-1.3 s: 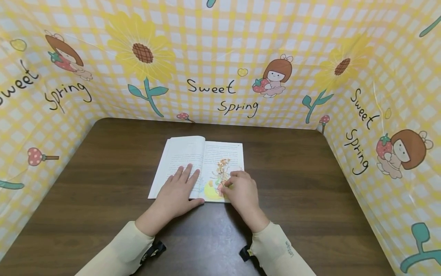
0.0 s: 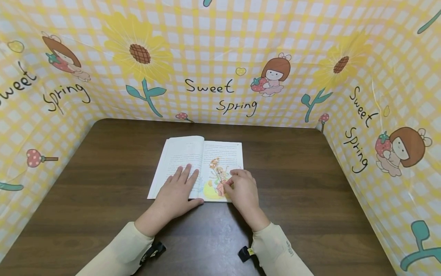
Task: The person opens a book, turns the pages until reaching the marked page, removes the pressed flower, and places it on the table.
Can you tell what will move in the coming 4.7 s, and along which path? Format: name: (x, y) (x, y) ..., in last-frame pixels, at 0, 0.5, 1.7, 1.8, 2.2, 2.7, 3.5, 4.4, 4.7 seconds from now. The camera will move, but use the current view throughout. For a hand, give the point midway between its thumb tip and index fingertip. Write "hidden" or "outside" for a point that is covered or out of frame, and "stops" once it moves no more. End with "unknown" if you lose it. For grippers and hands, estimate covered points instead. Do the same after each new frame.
dried orange flower sprig: (216, 166) (215, 164) (242, 141) (247, 142) (258, 148) (263, 155) (262, 160) stops
right hand: (219, 185) (221, 183) (244, 164) (248, 164) (259, 168) (264, 173) (263, 177) stops

